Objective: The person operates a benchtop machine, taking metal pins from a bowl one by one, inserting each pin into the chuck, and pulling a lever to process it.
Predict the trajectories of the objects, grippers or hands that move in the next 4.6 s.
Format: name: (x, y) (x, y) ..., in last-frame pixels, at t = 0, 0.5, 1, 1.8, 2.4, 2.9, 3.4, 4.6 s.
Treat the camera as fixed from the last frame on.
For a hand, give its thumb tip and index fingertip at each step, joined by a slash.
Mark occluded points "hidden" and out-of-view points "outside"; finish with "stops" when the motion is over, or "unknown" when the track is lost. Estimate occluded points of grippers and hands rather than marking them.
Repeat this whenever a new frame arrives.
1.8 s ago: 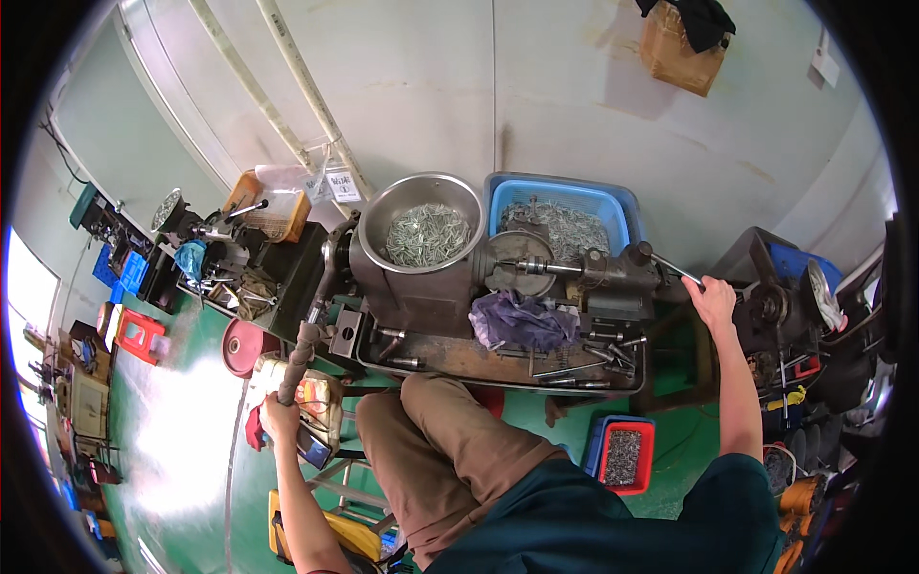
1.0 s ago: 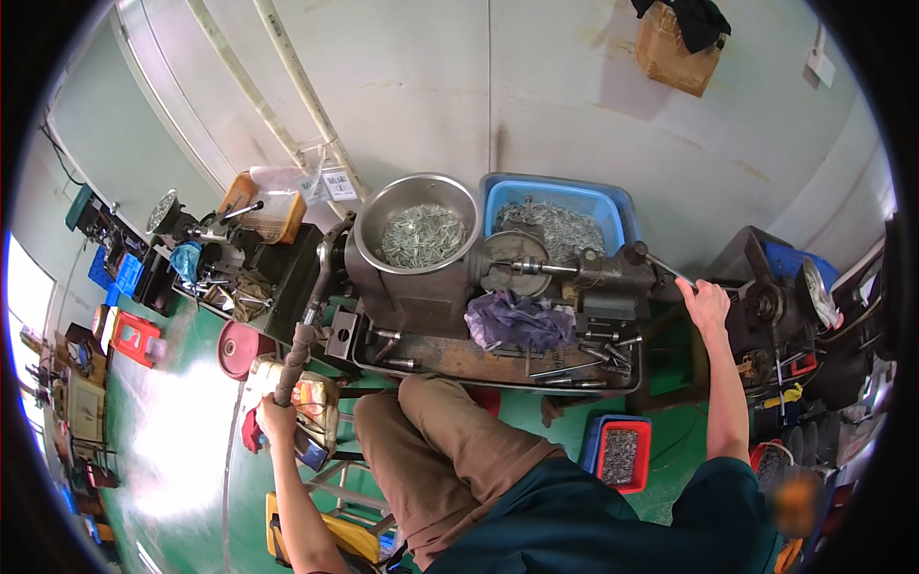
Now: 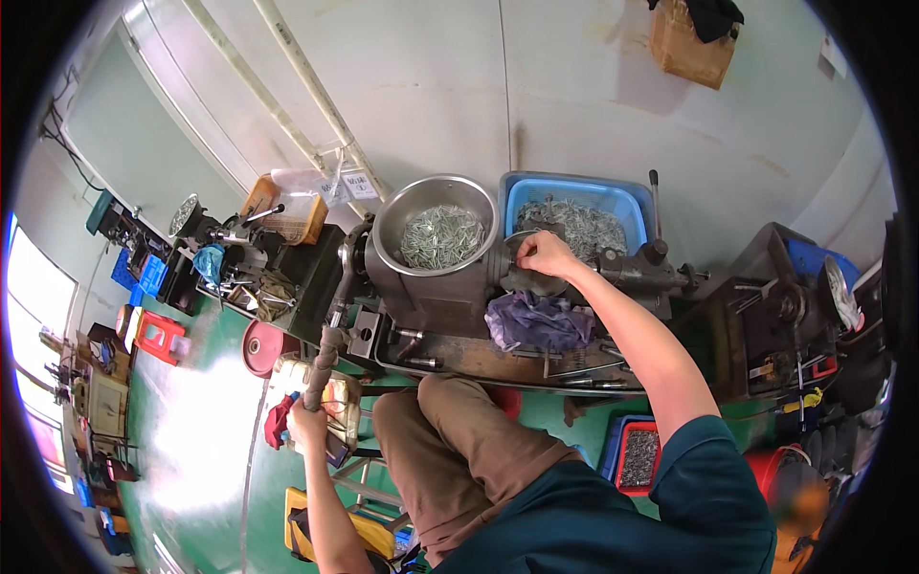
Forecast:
thin steel lever with black grip: (656, 205) (656, 205) (656, 205) (656, 205) (656, 205) (656, 205) (660, 205) (694, 272)
small metal pin: hidden hidden hidden (517, 237) (516, 260) stops
left hand: (314, 408)/(308, 404) (334, 412)/(326, 412) (333, 412)/(326, 413) (333, 412)/(326, 413) (333, 410)/(325, 414) (313, 403)/(307, 402) stops
right hand: (521, 264)/(523, 259) (534, 256)/(535, 249) (474, 219)/(475, 214) (524, 239)/(524, 232) (521, 265)/(522, 256) (520, 264)/(523, 256) (644, 206)/(654, 206) (703, 282)/(723, 292)

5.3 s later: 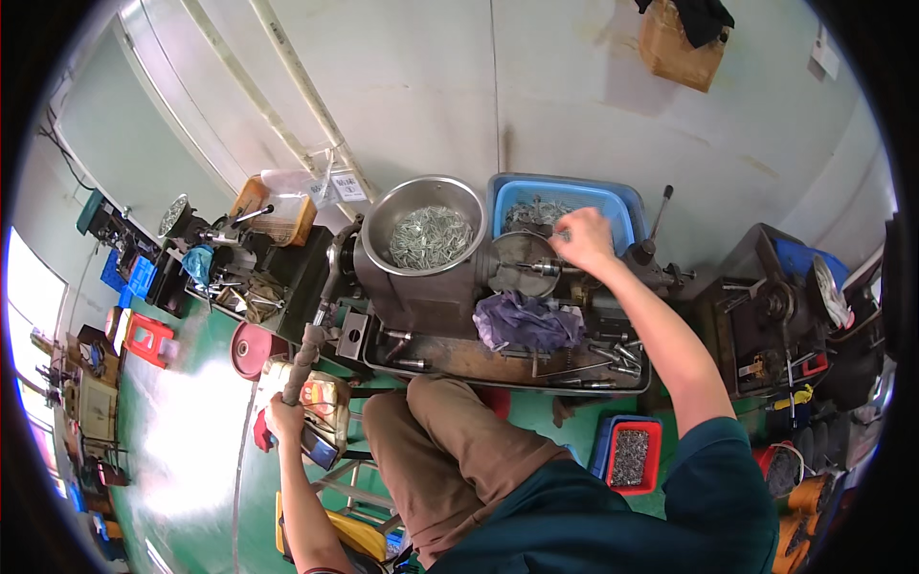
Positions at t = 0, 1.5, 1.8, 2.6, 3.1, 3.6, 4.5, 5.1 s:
long cloth-wrapped lever: (307, 353) (330, 360) (330, 360) (329, 361) (328, 360) (307, 353) stops
thin steel lever with black grip: (661, 212) (661, 212) (661, 212) (661, 212) (661, 212) (661, 212) (682, 271) (682, 271)
left hand: (293, 402)/(287, 400) (325, 414)/(316, 414) (326, 415)/(317, 414) (325, 414)/(316, 415) (325, 414)/(316, 415) (295, 403)/(288, 399) stops
right hand: (559, 240)/(564, 234) (453, 230)/(452, 227) (454, 226)/(454, 222) (511, 266)/(509, 259) (506, 266)/(506, 258) (524, 244)/(526, 238) (691, 278)/(710, 292) (690, 279)/(709, 292)

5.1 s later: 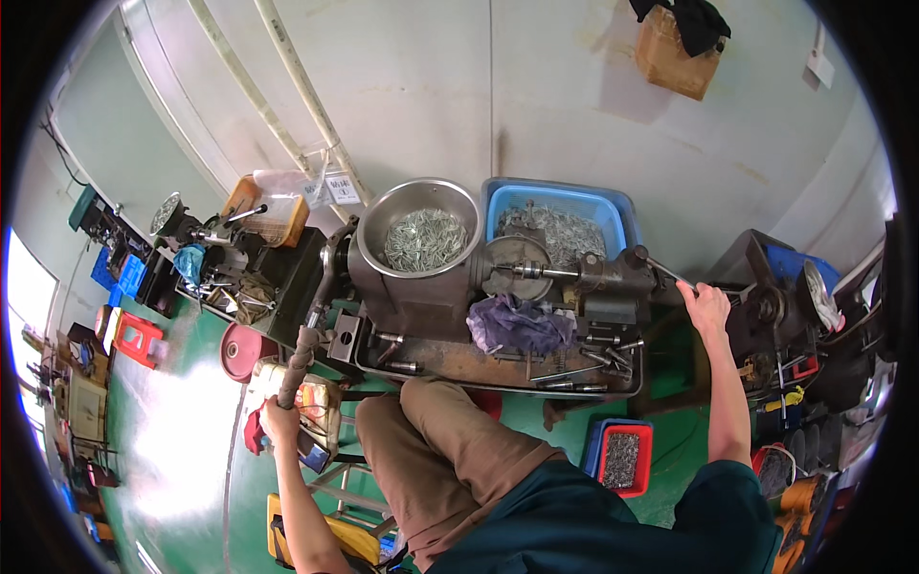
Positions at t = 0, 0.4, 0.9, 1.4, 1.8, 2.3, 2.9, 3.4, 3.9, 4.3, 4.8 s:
long cloth-wrapped lever: (302, 356) (301, 357) (303, 361) (321, 365) (322, 365) (321, 364) (321, 363) (317, 363) (313, 362) (297, 357) (299, 356)
thin steel lever with black grip: (675, 276) (673, 242) (637, 211) (637, 211) (637, 211) (637, 211) (637, 211) (637, 211) (637, 211) (637, 211) (677, 260)
left hand: (288, 405)/(283, 402) (288, 406)/(281, 402) (294, 411)/(288, 408) (319, 418)/(310, 416) stops
right hand: (682, 283)/(700, 296) (658, 242)/(671, 231) (502, 270)/(501, 264) (528, 250)/(533, 245) (457, 214)/(460, 207) (445, 222)/(445, 221) (506, 262)/(502, 254) (500, 270)/(503, 260) (498, 270)/(504, 261) (540, 232)/(546, 227) (680, 260)/(693, 265)

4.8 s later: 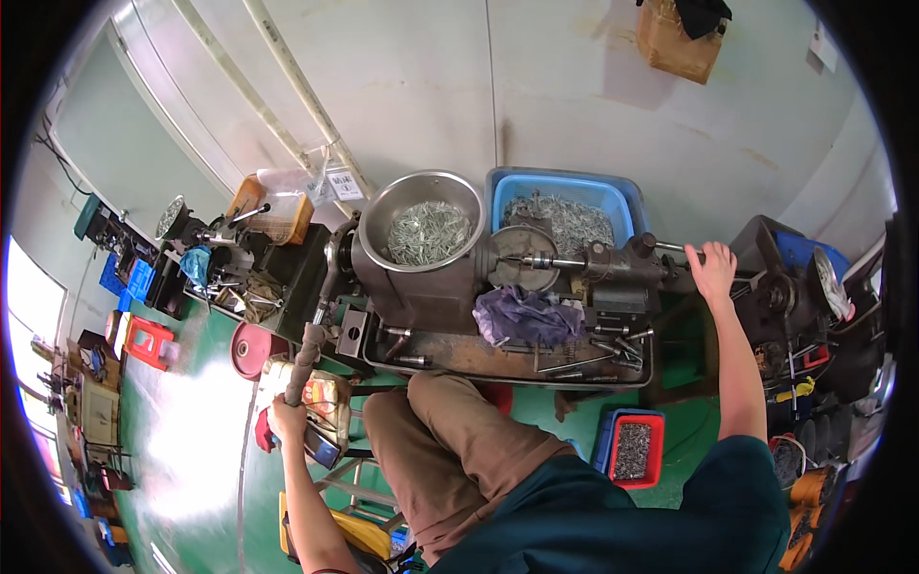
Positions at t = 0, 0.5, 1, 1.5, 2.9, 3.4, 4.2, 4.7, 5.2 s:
long cloth-wrapped lever: (307, 353) (308, 354) (307, 354) (307, 352) (327, 360) (328, 360) (328, 360) (327, 360) (317, 357)
thin steel lever with black grip: (685, 248) (684, 264) (684, 263) (646, 199) stops
left hand: (295, 403)/(289, 400) (296, 402)/(290, 399) (296, 402)/(290, 398) (294, 401)/(288, 398) (324, 414)/(317, 414) (324, 414)/(317, 413) (324, 410)/(316, 414) (323, 411)/(317, 415) (310, 407)/(303, 407)
right hand: (688, 247)/(702, 253) (691, 272)/(710, 283) (691, 271)/(709, 282) (591, 224)/(598, 218) (445, 217)/(445, 216) (452, 206)/(447, 205) (511, 260)/(508, 254) stops

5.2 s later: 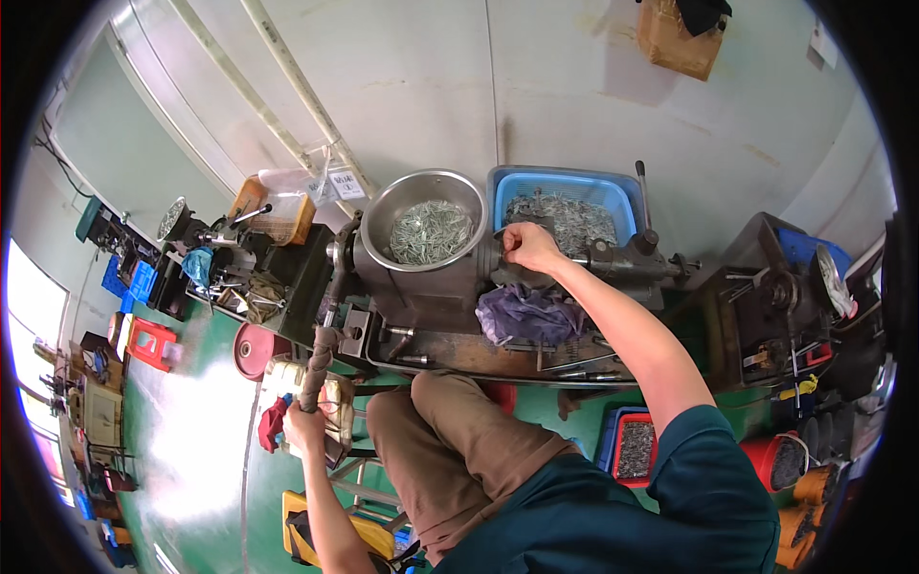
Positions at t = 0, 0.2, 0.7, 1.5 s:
thin steel lever with black grip: (643, 195) (643, 195) (659, 201) (686, 260)
right hand: (510, 258)/(512, 251) (509, 256)/(510, 247) (641, 202)/(652, 206) (694, 270)/(714, 282)

